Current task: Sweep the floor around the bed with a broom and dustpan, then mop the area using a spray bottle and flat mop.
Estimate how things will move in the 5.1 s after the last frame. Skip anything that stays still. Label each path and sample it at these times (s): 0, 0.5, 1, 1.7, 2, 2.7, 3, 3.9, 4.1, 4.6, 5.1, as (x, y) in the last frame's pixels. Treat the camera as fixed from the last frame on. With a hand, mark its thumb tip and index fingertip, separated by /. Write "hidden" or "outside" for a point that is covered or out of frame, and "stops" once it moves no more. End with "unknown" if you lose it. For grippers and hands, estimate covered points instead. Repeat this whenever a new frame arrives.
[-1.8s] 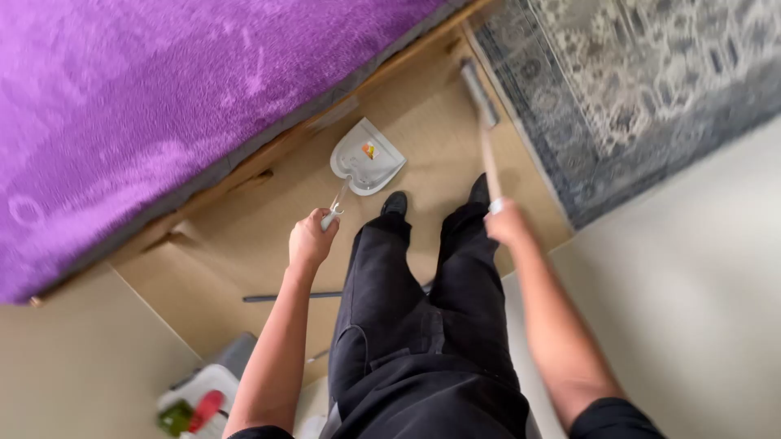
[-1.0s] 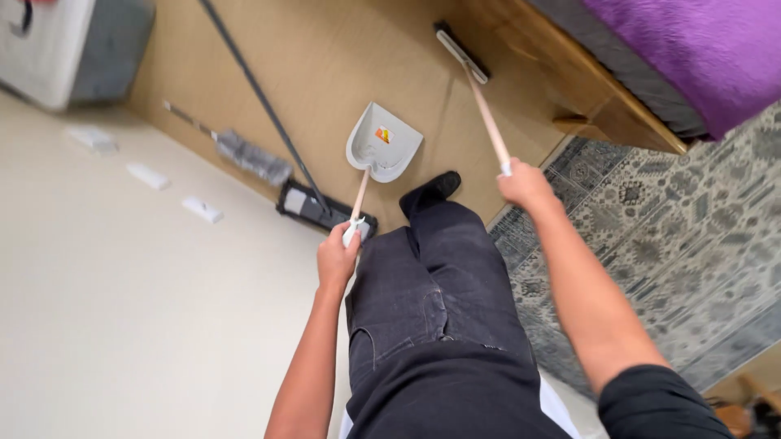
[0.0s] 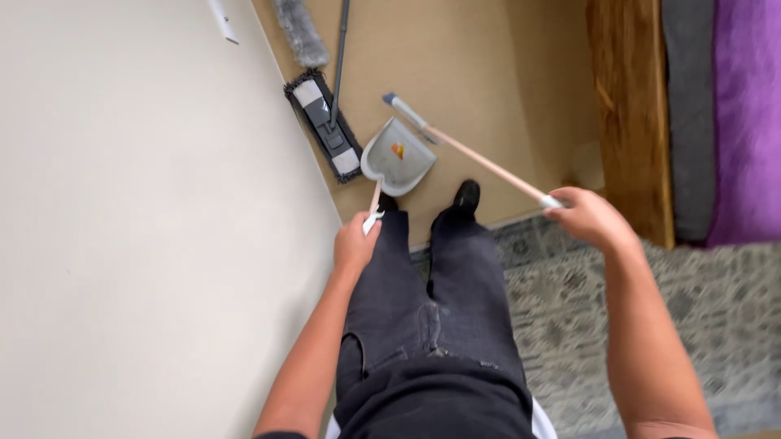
broom with pale handle and gray head: (456, 145) (452, 61) (495, 69) (540, 73) (538, 26) outside outside outside outside outside outside
gray long-handled dustpan: (397, 161) (398, 175) (415, 164) (451, 80) (450, 29) outside outside outside outside outside outside
left hand: (379, 222)/(370, 216) (412, 239)/(400, 239) (419, 240)/(409, 246) (423, 139)/(411, 147) (428, 84)/(411, 90) outside outside outside outside outside outside
right hand: (545, 214)/(552, 200) (492, 120)/(492, 109) (610, 114)/(608, 106) (650, 169)/(636, 158) (526, 121)/(530, 119) (542, 3)/(547, 6) outside outside outside outside outside

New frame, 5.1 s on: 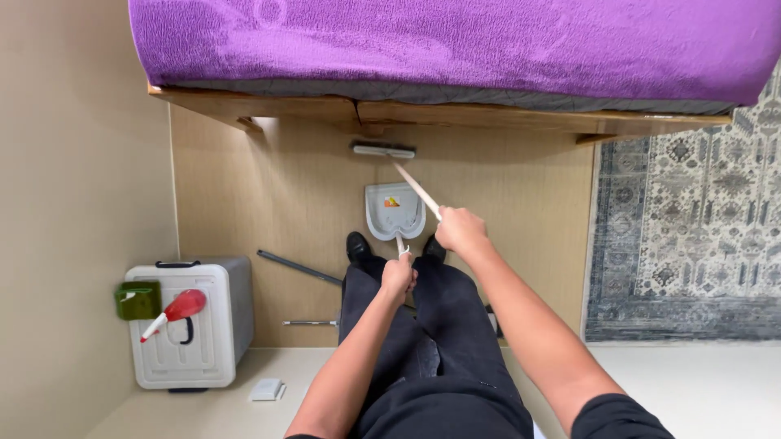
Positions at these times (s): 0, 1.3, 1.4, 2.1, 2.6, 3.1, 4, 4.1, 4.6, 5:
broom with pale handle and gray head: (405, 174) (409, 204) (414, 212) (409, 199) (367, 190) (310, 198) (303, 141) (302, 146) (267, 141) (244, 196)
gray long-handled dustpan: (394, 213) (394, 203) (396, 208) (391, 206) (352, 202) (303, 200) (267, 214) (263, 215) (237, 209) (225, 196)
left hand: (408, 252)/(413, 272) (405, 243)/(412, 259) (410, 246)/(416, 264) (401, 245)/(407, 264) (349, 237)/(342, 251) (293, 232)/(294, 251) (258, 269)/(261, 284) (258, 267)/(260, 282) (230, 269)/(235, 283) (213, 246)/(220, 264)
right hand: (444, 226)/(442, 220) (436, 262)/(437, 253) (444, 263)/(444, 256) (449, 226)/(448, 223) (408, 218)/(405, 216) (352, 233)/(353, 228) (350, 176)/(357, 179) (339, 194)/(344, 190) (313, 171)/(317, 170) (305, 174)/(310, 176)

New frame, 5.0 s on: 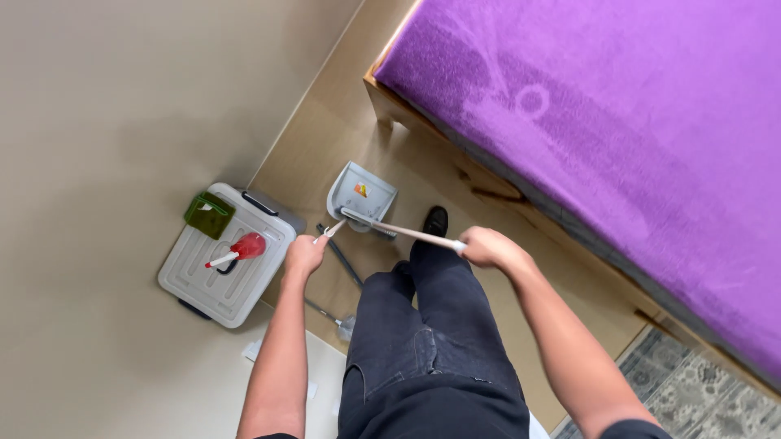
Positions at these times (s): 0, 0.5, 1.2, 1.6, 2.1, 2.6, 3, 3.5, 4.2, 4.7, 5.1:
broom with pale handle and gray head: (395, 229) (354, 111) (294, 136) (341, 1) outside outside outside outside outside outside outside
gray long-handled dustpan: (360, 199) (323, 153) (282, 138) (310, 75) outside outside outside outside outside outside outside
left hand: (325, 236)/(317, 251) (279, 206)/(275, 220) (234, 176)/(228, 189) (252, 117)/(248, 133) (332, 4)/(322, 26) outside outside outside outside outside outside
right hand: (463, 252)/(460, 251) (447, 178)/(434, 182) (326, 172)/(331, 172) (384, 56)/(387, 61) outside outside outside outside outside outside outside

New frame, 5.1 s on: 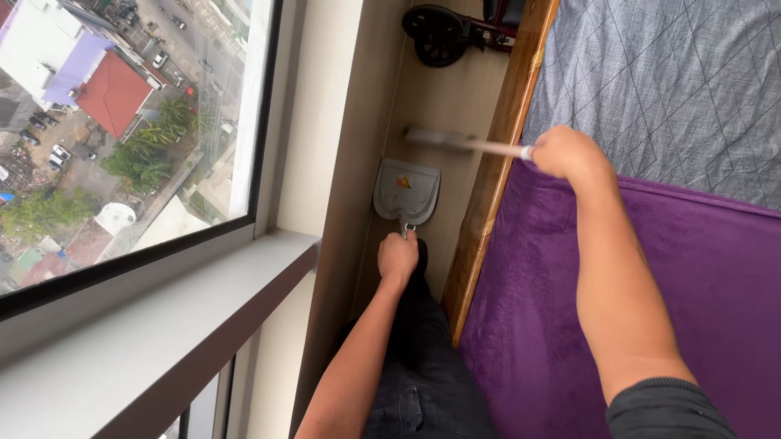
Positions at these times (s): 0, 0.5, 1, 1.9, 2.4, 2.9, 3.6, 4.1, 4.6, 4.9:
broom with pale handle and gray head: (471, 144) (467, 125) (424, 180) (430, 278) (456, 245) (414, 422) outside (420, 424) (380, 417) (372, 405)
gray long-handled dustpan: (405, 193) (399, 193) (399, 193) (399, 267) (402, 270) (377, 434) (385, 434) outside (357, 421) outside
left hand: (412, 230)/(405, 246) (415, 231)/(409, 248) (412, 233)/(404, 247) (390, 290)/(376, 294) (392, 301)/(377, 305) outside outside outside outside outside
right hand: (534, 155)/(538, 156) (517, 156)/(521, 154) (457, 223)/(461, 212) (461, 341)/(462, 330) (458, 331)/(464, 301) outside outside outside (444, 434)/(444, 427) (406, 438)/(411, 433)

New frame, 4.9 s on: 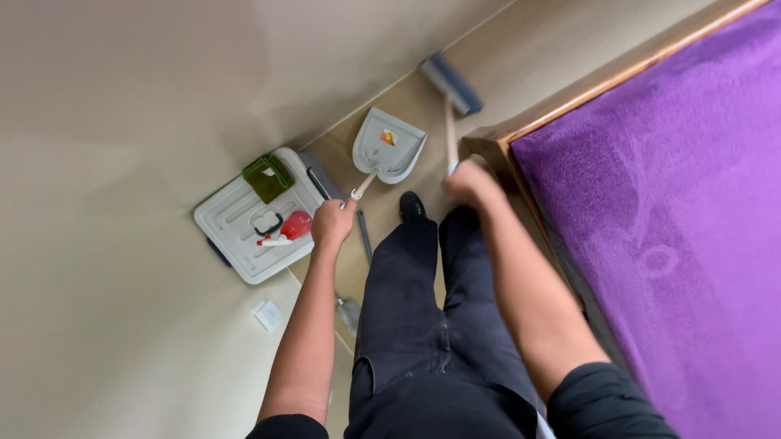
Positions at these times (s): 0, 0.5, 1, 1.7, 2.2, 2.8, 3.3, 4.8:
broom with pale handle and gray head: (449, 115) (401, 200) (348, 202) (386, 246) (417, 245) (425, 219) (459, 332) (453, 374)
gray long-handled dustpan: (387, 148) (362, 205) (374, 286) (393, 323) (402, 331) (416, 348) (419, 374) outside
left hand: (354, 195)/(345, 205) (365, 258)/(365, 271) (411, 340)/(422, 346) (431, 358)/(442, 364) (435, 347)/(447, 352) (453, 378)/(458, 385) (455, 408)/(459, 411) outside
right hand: (449, 182)/(454, 185) (520, 244)/(516, 231) (413, 202)/(420, 196) (480, 216)/(485, 215) (496, 244)/(501, 243) (517, 231)/(527, 220) (575, 323)/(562, 306) (502, 349)/(508, 343)

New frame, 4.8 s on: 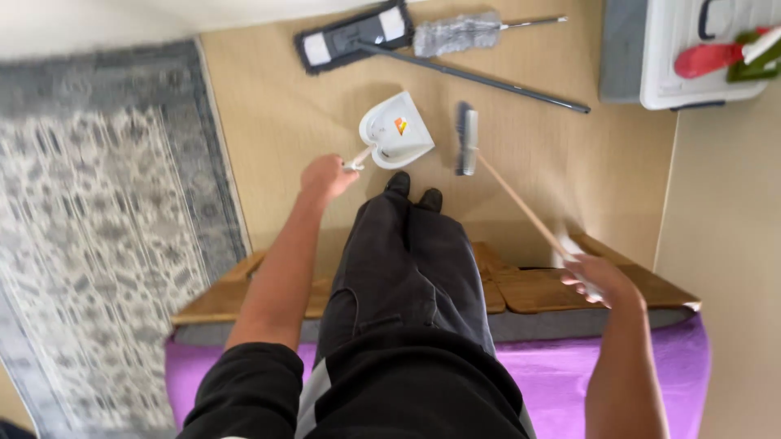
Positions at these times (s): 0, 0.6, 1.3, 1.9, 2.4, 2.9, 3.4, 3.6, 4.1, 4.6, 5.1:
broom with pale handle and gray head: (503, 183) (481, 162) (294, 124) (183, 55) (149, 61) (129, 74) (229, 157) (275, 113) (253, 167) (238, 239) (188, 53)
gray long-handled dustpan: (393, 132) (287, 128) (224, 112) (182, 158) (165, 165) (161, 177) (185, 187) (201, 209) (207, 229) (204, 274) (191, 262)
left hand: (358, 178)/(343, 179) (270, 178)/(258, 182) (216, 155)/(206, 160) (182, 207)/(183, 218) (180, 221)/(185, 231) (180, 231)/(188, 238) (199, 255)/(202, 257) (217, 273)/(217, 274) (232, 290)/(232, 292) (231, 313)/(236, 317) (215, 314)/(220, 317)
right hand: (570, 263)/(566, 268) (533, 210)/(532, 221) (334, 169)/(340, 165) (251, 98)/(246, 85) (205, 91)/(209, 84) (192, 74)/(193, 62) (296, 124)/(299, 119) (337, 137)/(340, 125) (322, 132)/(316, 131) (285, 218)/(292, 217) (239, 47)/(240, 51)

